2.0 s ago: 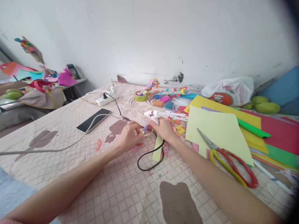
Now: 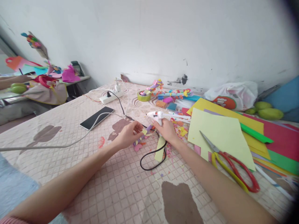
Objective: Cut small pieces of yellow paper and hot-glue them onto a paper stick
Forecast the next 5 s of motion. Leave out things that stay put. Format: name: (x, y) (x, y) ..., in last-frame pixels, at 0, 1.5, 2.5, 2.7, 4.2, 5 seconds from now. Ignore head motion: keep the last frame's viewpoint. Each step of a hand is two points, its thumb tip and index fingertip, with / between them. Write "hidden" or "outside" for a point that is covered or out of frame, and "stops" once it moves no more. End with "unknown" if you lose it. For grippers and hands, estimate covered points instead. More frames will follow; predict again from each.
white hot glue gun: (158, 116) (155, 110) (147, 112) stops
paper stick with colorful paper pieces: (143, 134) (129, 116) (120, 124) (120, 124) (126, 123) (122, 123)
left hand: (142, 133)/(142, 131) (130, 122)/(128, 116) (116, 110)/(117, 116) (117, 111)/(112, 118) (126, 124)/(123, 122) (125, 125)/(121, 120)
right hand: (154, 121)/(156, 125) (151, 114)/(153, 119) (168, 135)/(166, 130) (181, 150)/(180, 149) (204, 162)/(207, 172) (202, 163)/(203, 173)

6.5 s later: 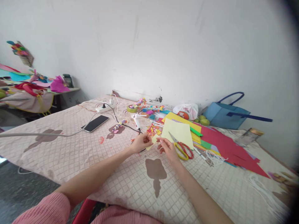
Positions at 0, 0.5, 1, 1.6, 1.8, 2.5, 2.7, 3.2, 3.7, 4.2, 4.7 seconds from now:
left hand: (154, 144)/(150, 142) (152, 141)/(154, 138) (152, 148)/(155, 145) (156, 149)/(155, 148) (156, 146)/(153, 146) (155, 144)/(151, 140) (155, 144)/(152, 139) (158, 148)/(154, 148) stops
right hand: (161, 140)/(158, 139) (163, 140)/(160, 139) (163, 140)/(160, 135) (163, 141)/(158, 138) (161, 141)/(155, 140) (164, 140)/(162, 133) (164, 139)/(159, 141) (158, 143)/(159, 148) stops

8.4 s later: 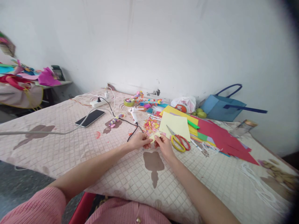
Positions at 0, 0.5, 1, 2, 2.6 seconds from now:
black smartphone: (90, 118) (90, 118) (90, 118) (100, 143) (95, 147)
left hand: (155, 140)/(149, 144) (154, 143)/(150, 145) (113, 123)/(112, 123) (105, 142)/(97, 130) (78, 152)/(83, 147)

